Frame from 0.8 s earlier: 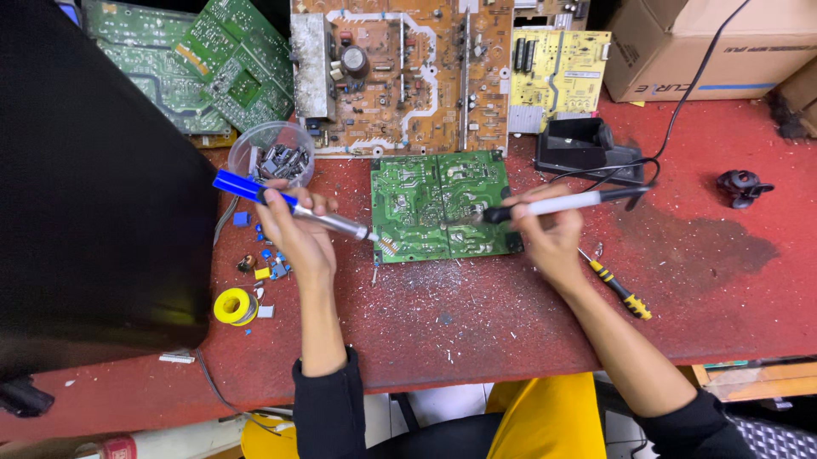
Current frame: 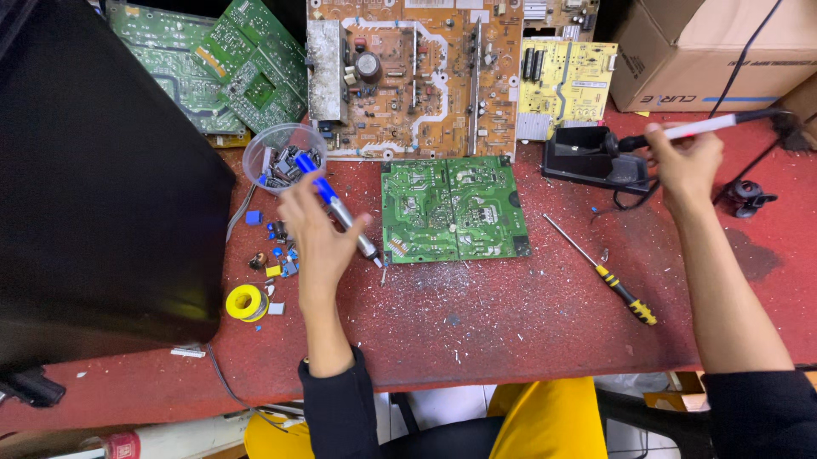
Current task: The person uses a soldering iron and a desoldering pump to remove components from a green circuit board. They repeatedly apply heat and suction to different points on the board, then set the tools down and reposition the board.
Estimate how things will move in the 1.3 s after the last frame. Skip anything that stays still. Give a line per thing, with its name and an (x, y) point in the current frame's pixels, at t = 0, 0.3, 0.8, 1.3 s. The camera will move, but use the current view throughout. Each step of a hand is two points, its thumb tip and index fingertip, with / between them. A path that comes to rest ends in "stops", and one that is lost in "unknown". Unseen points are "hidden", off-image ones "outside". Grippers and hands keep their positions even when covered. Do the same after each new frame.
blue and silver desoldering pump: (337, 207) (363, 208) (357, 203) (357, 203)
yellow and black screwdriver: (601, 270) (601, 270) (605, 274) (528, 274)
left hand: (375, 213)/(322, 173) (395, 274)/(393, 233) (398, 221)/(399, 211) (406, 221)/(405, 212)
right hand: (651, 126)/(658, 126) (641, 142)/(654, 141) (626, 308)/(630, 300) (555, 319)/(533, 279)

